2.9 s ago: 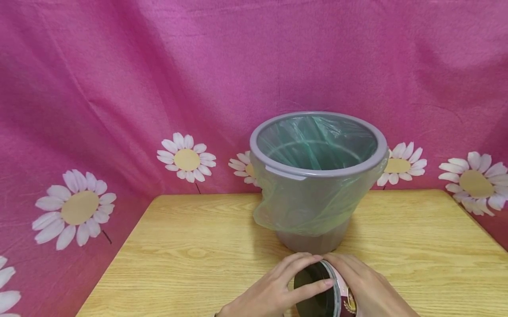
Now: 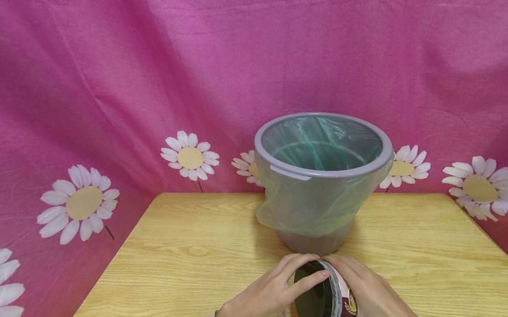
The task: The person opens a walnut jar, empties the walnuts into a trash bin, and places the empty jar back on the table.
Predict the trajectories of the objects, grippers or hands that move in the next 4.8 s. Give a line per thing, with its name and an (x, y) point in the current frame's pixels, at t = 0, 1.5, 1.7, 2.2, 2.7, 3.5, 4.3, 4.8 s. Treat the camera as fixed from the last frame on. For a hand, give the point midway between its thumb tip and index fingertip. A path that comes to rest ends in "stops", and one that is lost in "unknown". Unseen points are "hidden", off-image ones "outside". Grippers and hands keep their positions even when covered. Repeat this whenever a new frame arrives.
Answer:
black round jar lid: (313, 290) (305, 284) (303, 284) (291, 283) (281, 293) (281, 304) (278, 308) (278, 310)
left hand: (321, 294) (316, 289) (313, 288) (301, 288) (292, 293) (290, 302) (287, 307) (287, 313)

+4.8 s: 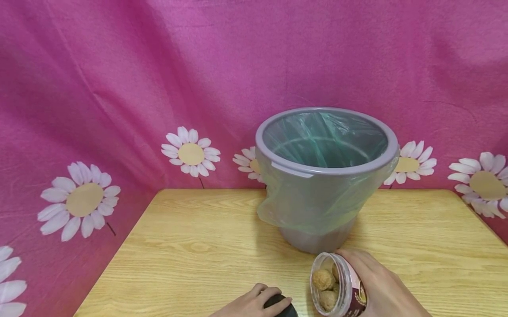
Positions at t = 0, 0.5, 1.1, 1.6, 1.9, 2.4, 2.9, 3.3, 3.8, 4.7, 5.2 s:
left hand: (289, 311) (289, 314) (292, 315) (293, 314) (292, 309) (273, 265) (259, 205) (262, 178) (264, 155) stops

